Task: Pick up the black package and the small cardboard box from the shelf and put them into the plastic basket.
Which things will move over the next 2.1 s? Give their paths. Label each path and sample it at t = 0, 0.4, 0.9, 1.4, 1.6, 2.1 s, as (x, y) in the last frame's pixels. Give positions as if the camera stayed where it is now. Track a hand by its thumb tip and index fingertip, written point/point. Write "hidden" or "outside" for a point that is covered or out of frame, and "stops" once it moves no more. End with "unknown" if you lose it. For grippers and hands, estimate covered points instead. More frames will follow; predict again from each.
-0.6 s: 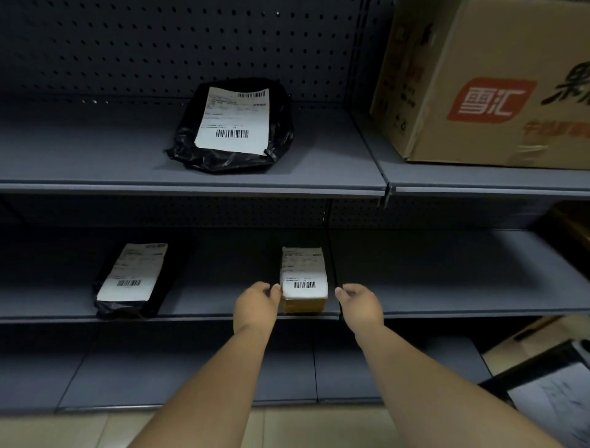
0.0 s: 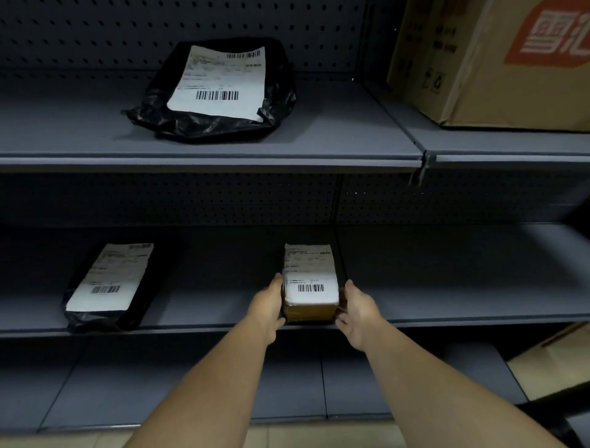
left hand: (281, 271)/(288, 283) (278, 272)/(281, 277) (277, 293)/(280, 283) (272, 291)/(274, 279) (271, 286)/(273, 279) (272, 277)/(274, 280)
right hand: (344, 282)/(337, 293) (338, 277)/(329, 286) (341, 297)/(333, 295) (338, 294)/(332, 293) (335, 290)/(329, 291) (325, 282)/(324, 290)

